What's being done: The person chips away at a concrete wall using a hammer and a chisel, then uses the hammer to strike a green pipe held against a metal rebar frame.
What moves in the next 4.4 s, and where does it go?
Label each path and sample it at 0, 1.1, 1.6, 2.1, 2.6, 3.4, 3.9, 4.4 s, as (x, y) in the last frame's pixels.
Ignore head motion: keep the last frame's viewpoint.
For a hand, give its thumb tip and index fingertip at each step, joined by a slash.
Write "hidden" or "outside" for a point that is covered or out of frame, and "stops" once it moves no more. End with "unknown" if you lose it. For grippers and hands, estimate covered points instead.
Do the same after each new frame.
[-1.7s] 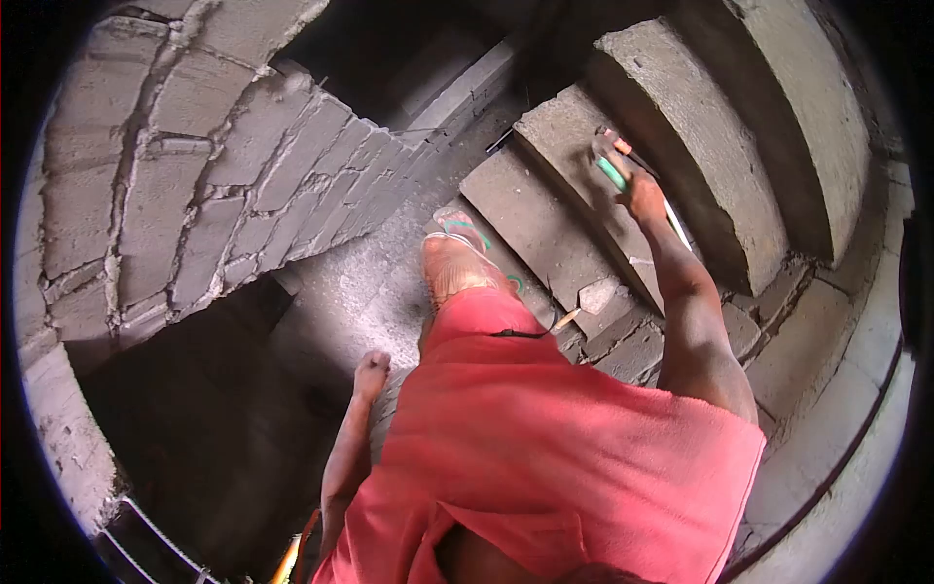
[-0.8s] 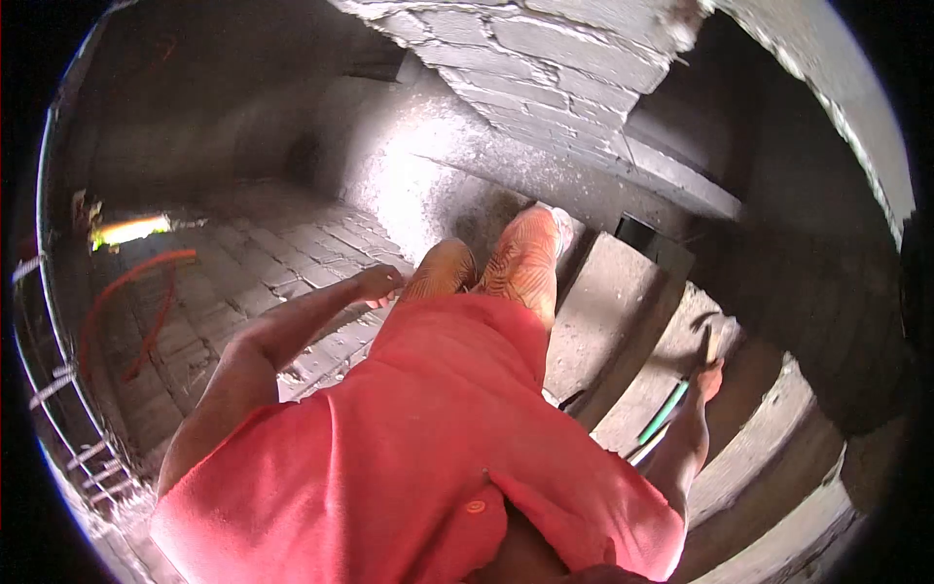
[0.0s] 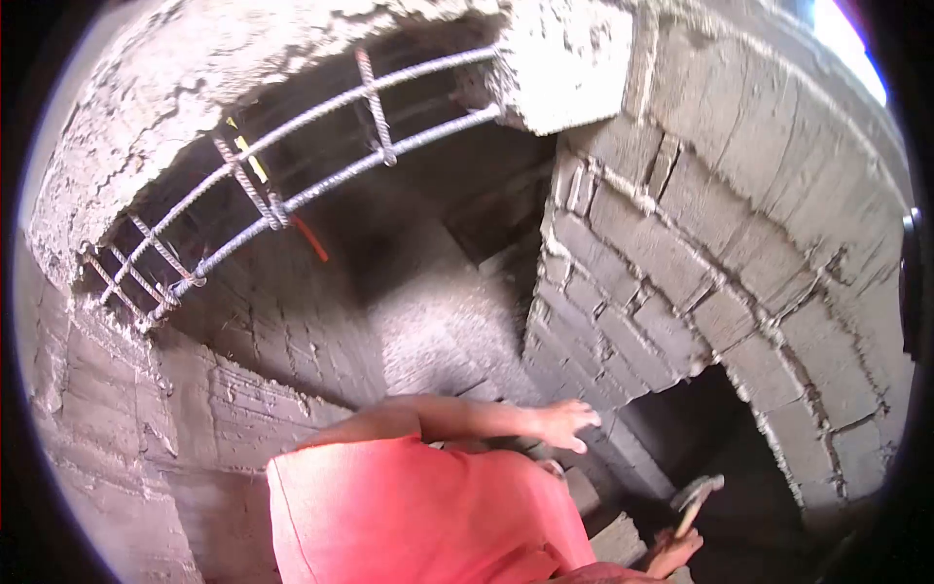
claw hammer with wooden handle: (690, 514) (641, 364) (700, 412) (723, 393) (777, 398) (530, 181) (531, 196) (550, 225)
steel chisel with orange grip: hidden (499, 83) (502, 78) (504, 76) (525, 73) (524, 61) (532, 57) (524, 67)
left hand: (581, 444)/(595, 419) (534, 84)/(508, 71) (527, 75)/(508, 70) (526, 73)/(505, 71) (530, 68)/(516, 66) (539, 63)/(528, 58) (543, 49)/(527, 46) (533, 59)/(523, 54)
right hand: (676, 528)/(680, 530) (651, 370)/(623, 345) (700, 502)/(720, 413) (726, 489)/(732, 399) (751, 533)/(785, 428) (588, 212)/(552, 201) (657, 230)/(610, 221) (635, 270)/(619, 257)

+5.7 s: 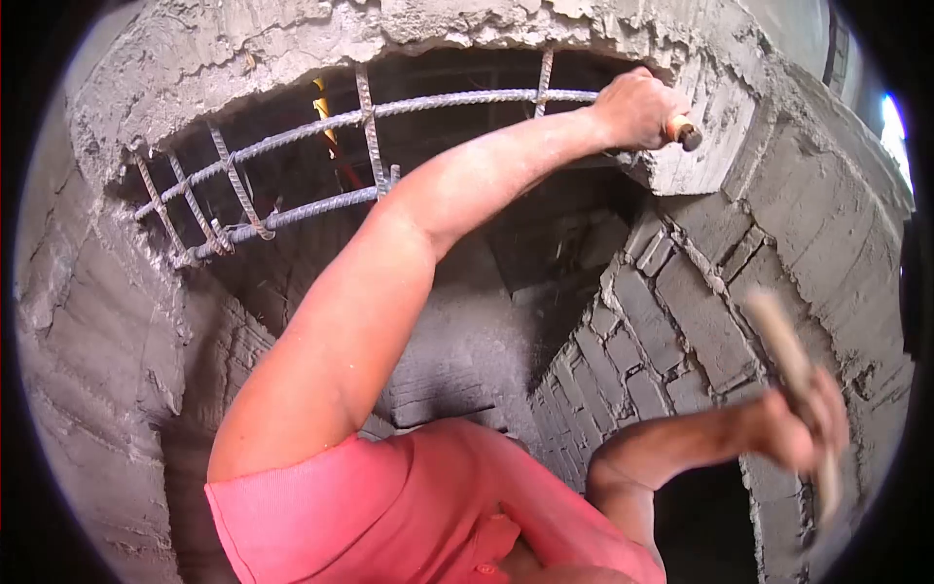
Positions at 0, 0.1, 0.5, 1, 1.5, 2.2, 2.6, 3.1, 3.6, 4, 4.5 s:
claw hammer with wooden handle: (806, 409) (821, 459) (793, 375) (775, 349) (739, 325) (748, 373) (698, 383) (733, 404) (717, 367) (705, 307) (681, 303)
steel chisel with orange grip: (665, 123) (667, 124) (665, 121) (662, 119) (666, 123) (712, 201) (680, 155) (675, 157) (675, 158) (683, 154) (671, 157)
left hand: (669, 127)/(673, 117) (669, 127)/(673, 116) (668, 124)/(673, 113) (665, 117)/(669, 106) (694, 145)/(684, 120) (751, 244)/(752, 241) (701, 196)/(705, 193) (694, 185)/(695, 174) (700, 179)/(694, 168) (706, 173)/(702, 160) (695, 175)/(688, 165)
right hand: (822, 408)/(819, 403) (828, 496)/(831, 494) (809, 371)/(794, 370) (782, 325)/(784, 326) (729, 287)/(726, 298) (718, 363)/(722, 366) (705, 370)/(691, 370) (754, 401)/(745, 396) (743, 359)/(735, 364) (696, 284)/(692, 293) (665, 285)/(669, 292)

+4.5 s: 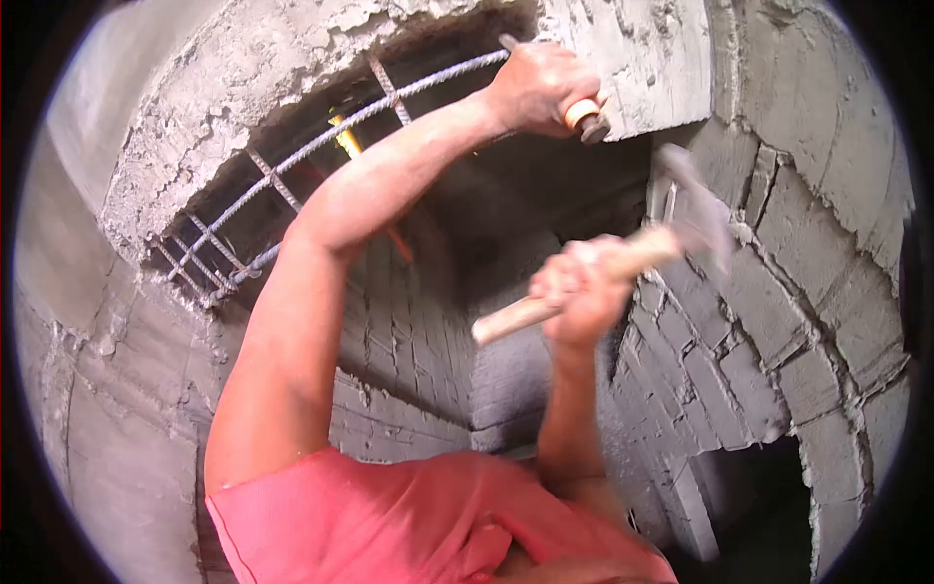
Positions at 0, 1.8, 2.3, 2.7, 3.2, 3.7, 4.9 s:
claw hammer with wooden handle: (616, 266) (731, 415) (693, 393) (582, 234) (575, 227) (568, 207) (610, 359)
steel chisel with orange grip: (558, 91) (555, 84) (551, 75) (555, 74) (547, 69) (540, 53) (535, 96)
left hand: (604, 98)/(582, 90) (601, 94)/(580, 85) (597, 84)/(566, 76) (591, 81)/(569, 78) (584, 89)/(571, 82) (575, 58)/(551, 50) (589, 115)/(556, 102)
right hand: (585, 247)/(595, 254) (739, 404)/(719, 411) (736, 388)/(716, 391) (534, 223)/(551, 235) (608, 236)/(609, 247) (529, 215)/(535, 231) (583, 332)/(587, 346)

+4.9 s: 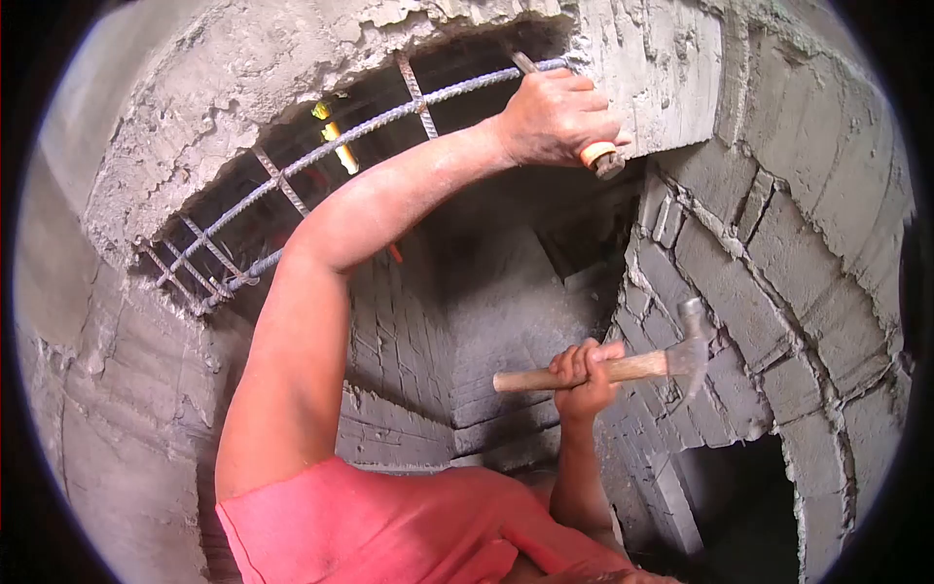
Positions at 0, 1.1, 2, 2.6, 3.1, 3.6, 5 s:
claw hammer with wooden handle: (620, 369) (570, 367) (688, 398) (566, 268) (554, 260) (554, 272) (558, 264)
steel chisel with orange grip: (569, 118) (562, 126) (577, 119) (572, 114) (554, 113) stops
left hand: (619, 143)/(590, 128) (585, 153)/(590, 142) (594, 142)/(598, 127) (589, 132)/(593, 114) (583, 127)/(574, 110) (583, 134)/(563, 120) (590, 111)/(559, 109)
right hand: (596, 345)/(599, 357) (554, 350)/(560, 354) (735, 417)/(708, 415) (587, 293)/(582, 303) (516, 259)/(522, 268) (514, 261)/(523, 269) (525, 252)/(533, 263)

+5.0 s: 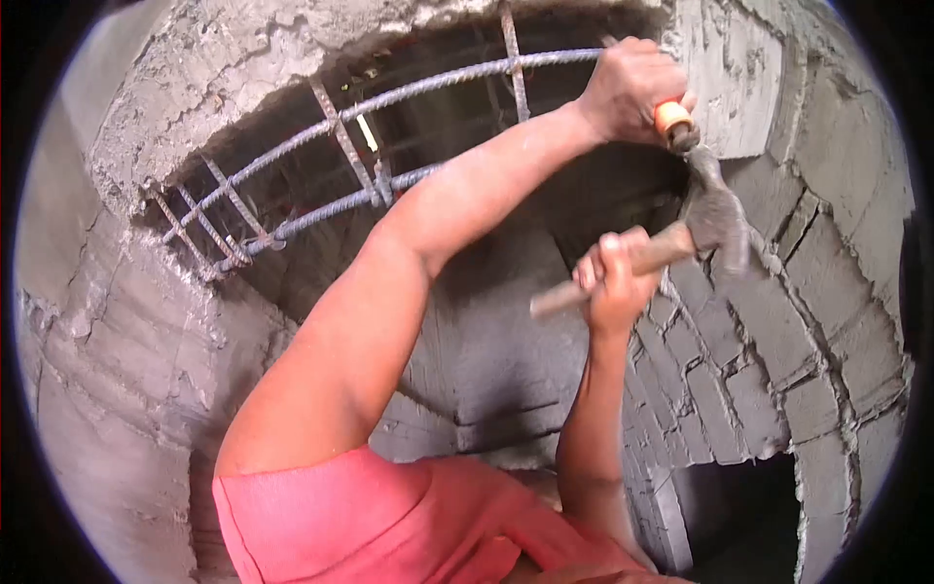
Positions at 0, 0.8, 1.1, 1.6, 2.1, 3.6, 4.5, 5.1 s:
claw hammer with wooden handle: (649, 255) (654, 262) (741, 393) (729, 385) (734, 365) (734, 380) (786, 428) (726, 454)
steel chisel with orange grip: (652, 96) (655, 93) (656, 92) (657, 88) (657, 84) (702, 128) (665, 105) (673, 102)
left hand: (691, 104)/(663, 97) (692, 102)/(665, 92) (692, 98)/(664, 93) (688, 89)/(667, 86) (687, 87)/(664, 83) (745, 182)/(725, 160) (709, 145)/(677, 113) (712, 126)/(693, 109)
right hand: (616, 239)/(623, 252) (641, 259)/(650, 274) (757, 380)/(750, 381) (737, 368)/(728, 372) (709, 316)/(696, 332) (715, 355)/(711, 361) (798, 461)/(797, 420) (747, 471)/(727, 460)

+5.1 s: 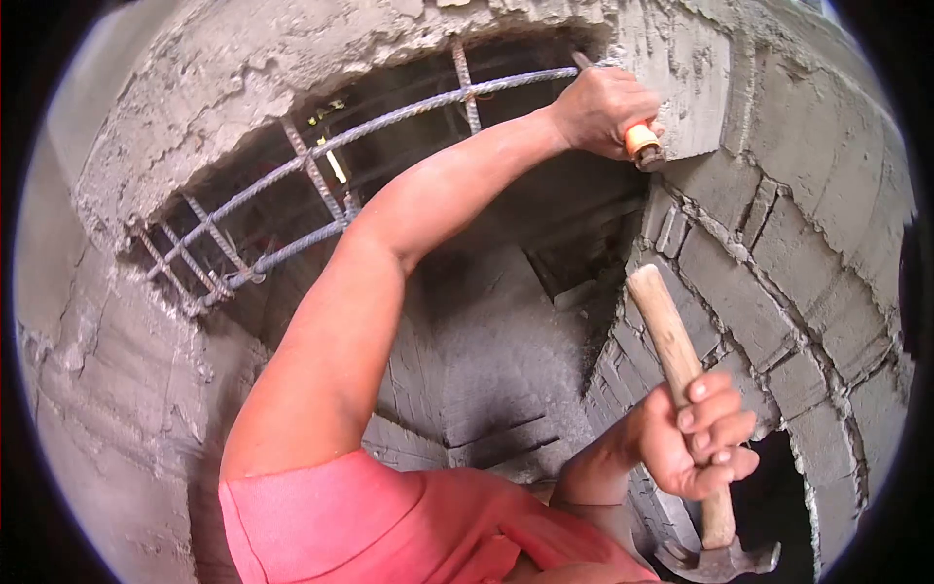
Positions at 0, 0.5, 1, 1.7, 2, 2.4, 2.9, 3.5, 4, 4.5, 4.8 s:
claw hammer with wooden handle: (700, 431) (703, 419) (666, 402) (653, 328) (681, 340) (687, 329) (656, 293) (701, 336) (663, 307) (620, 236) (624, 359)
steel chisel with orange grip: (617, 112) (614, 109) (612, 106) (593, 91) (594, 89) (591, 81) (578, 89) (591, 99) (574, 103) stops
left hand: (656, 130)/(637, 116) (650, 123)/(629, 112) (656, 119)/(624, 110) (640, 80)/(599, 83) (640, 79)/(598, 80) (637, 70)/(595, 73) (622, 81)/(587, 72) (640, 88)/(608, 83) (630, 107)/(591, 95) (620, 92)/(589, 95) (613, 90)/(585, 97)
right hand: (725, 444)/(703, 437) (729, 446)/(712, 435) (650, 357)/(652, 364) (622, 331)/(628, 320) (638, 309)/(645, 302) (684, 306)/(647, 299) (664, 311)/(625, 288) (709, 354)/(668, 329) (667, 316)/(631, 306) (602, 250)/(594, 262) (624, 339)/(603, 283)

